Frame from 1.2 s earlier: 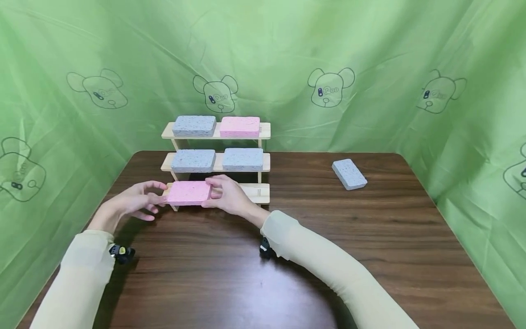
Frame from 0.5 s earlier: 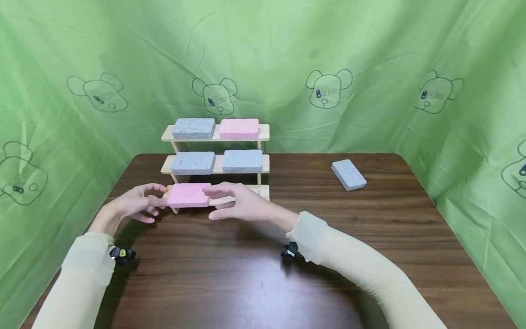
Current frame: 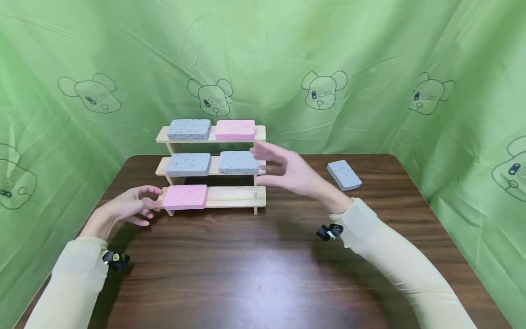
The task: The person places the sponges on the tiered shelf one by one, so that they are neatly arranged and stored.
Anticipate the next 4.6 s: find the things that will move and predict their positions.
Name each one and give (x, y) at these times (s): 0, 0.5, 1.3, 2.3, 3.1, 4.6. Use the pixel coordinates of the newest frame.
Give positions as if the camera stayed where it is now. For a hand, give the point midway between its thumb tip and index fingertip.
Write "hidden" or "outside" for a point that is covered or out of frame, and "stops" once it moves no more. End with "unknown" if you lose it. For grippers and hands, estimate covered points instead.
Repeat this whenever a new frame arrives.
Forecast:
right hand: (254, 160) (329, 143) (355, 170) (352, 178) stops

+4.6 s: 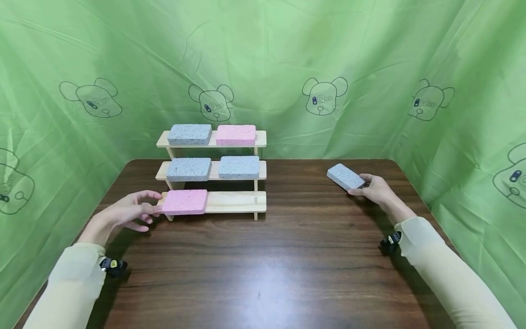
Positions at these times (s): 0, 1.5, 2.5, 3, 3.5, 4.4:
blue-gray speckled sponge: (346, 177) (298, 189) (253, 193) (241, 200) (237, 201) hidden
right hand: (355, 183) (312, 191) (267, 194) (256, 198) (251, 201) unknown

